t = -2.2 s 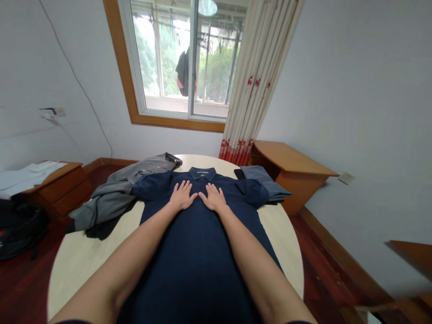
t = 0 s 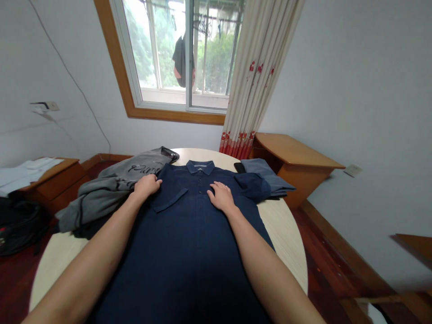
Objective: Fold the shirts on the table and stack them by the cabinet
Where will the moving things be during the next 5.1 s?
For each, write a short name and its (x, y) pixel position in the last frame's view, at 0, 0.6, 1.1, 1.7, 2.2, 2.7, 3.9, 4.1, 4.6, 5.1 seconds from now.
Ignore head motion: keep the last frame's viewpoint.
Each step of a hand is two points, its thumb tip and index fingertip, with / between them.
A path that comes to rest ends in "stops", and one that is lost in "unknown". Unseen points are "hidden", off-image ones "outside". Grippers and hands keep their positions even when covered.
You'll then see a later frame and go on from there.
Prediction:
left hand: (161, 181)/(157, 183) (174, 175)/(170, 169) (175, 180)/(170, 173) (175, 185)/(174, 181) (175, 185)/(176, 183) (175, 185)/(176, 183) (183, 187)/(177, 177) unknown

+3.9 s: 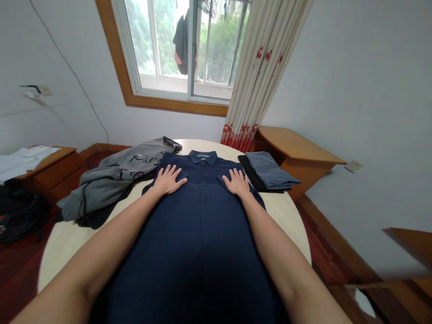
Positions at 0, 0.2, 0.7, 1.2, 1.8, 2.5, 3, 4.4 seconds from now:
navy button-up shirt: (200, 227) (200, 227) (200, 227) (200, 227) (201, 219) (218, 223) (217, 223) (225, 208)

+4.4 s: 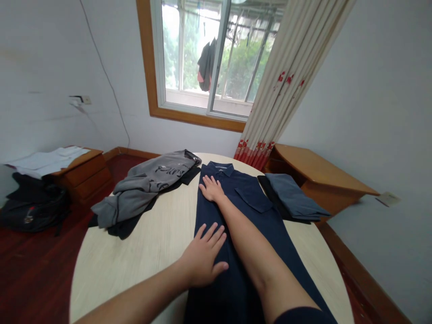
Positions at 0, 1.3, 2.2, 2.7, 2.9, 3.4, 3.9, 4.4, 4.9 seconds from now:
navy button-up shirt: (242, 229) (243, 213) (242, 234) (238, 232) (238, 230) (237, 236) (229, 233) (230, 228) (226, 226)
left hand: (231, 267)/(228, 236) (227, 258)/(233, 244) (200, 215)/(204, 223) (221, 251)/(225, 240) (220, 260)/(226, 240) (219, 262)/(225, 240) (231, 265)/(242, 246) (252, 304)/(253, 296) (265, 318)/(259, 305)
right hand: (199, 184)/(203, 177) (201, 163)/(204, 158) outside/(173, 311) (288, 254)/(288, 241) (293, 260)/(300, 242) (291, 264)/(294, 261) (262, 277)/(250, 261) (250, 183)/(250, 179) (239, 175)/(238, 172)

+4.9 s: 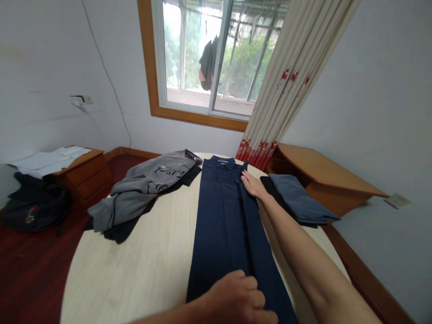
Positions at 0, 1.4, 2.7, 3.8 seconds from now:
navy button-up shirt: (228, 229) (226, 223) (230, 241) (230, 238)
left hand: outside/(263, 319) outside/(251, 323) (228, 254)/(228, 257) (195, 223)/(202, 220)
right hand: (241, 176)/(241, 172) (237, 168)/(237, 165) (239, 223)/(234, 207) (258, 224)/(250, 212)

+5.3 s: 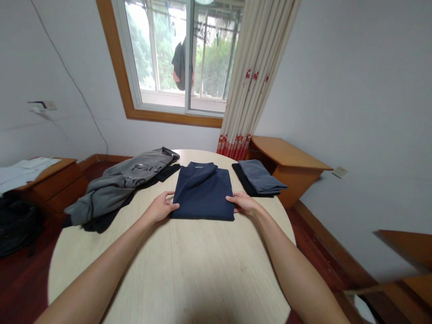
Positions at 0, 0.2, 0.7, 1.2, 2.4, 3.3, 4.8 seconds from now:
navy button-up shirt: (203, 193) (203, 195) (198, 223) (196, 214) (193, 213) (193, 214) (190, 212)
left hand: (182, 206)/(177, 194) (180, 216)/(175, 209) (187, 214)/(175, 211) (176, 187)/(176, 187) (172, 175)/(172, 169) (175, 180)/(178, 175) (171, 195)/(168, 186)
right hand: (222, 198)/(224, 199) (223, 209)/(228, 209) (221, 197)/(226, 207) (221, 188)/(221, 188) (217, 185)/(215, 173) (213, 184)/(213, 177) (213, 193)/(212, 184)

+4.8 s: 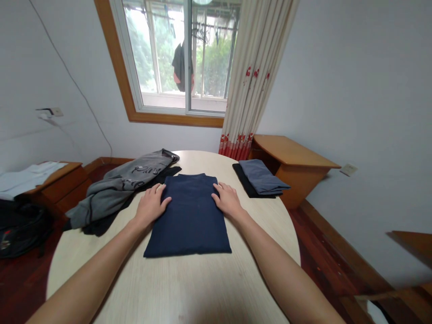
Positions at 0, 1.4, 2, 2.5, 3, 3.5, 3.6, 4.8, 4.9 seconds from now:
navy button-up shirt: (190, 214) (197, 203) (197, 203) (197, 204) (198, 202) (198, 201) (198, 201) (193, 196) (195, 196)
left hand: (170, 197)/(168, 188) (181, 211)/(178, 197) (171, 203)/(172, 196) (168, 211)/(175, 196) (170, 212)/(179, 207) (170, 210)/(179, 207) (170, 210)/(179, 207) (172, 200)/(168, 191) (171, 199)/(168, 194)
right hand: (212, 194)/(212, 185) (215, 198)/(219, 190) (225, 195)/(225, 190) (228, 205)/(223, 190) (229, 213)/(220, 202) (227, 203)/(219, 204) (228, 202)/(220, 203) (216, 198)/(229, 198) (218, 199)/(233, 200)

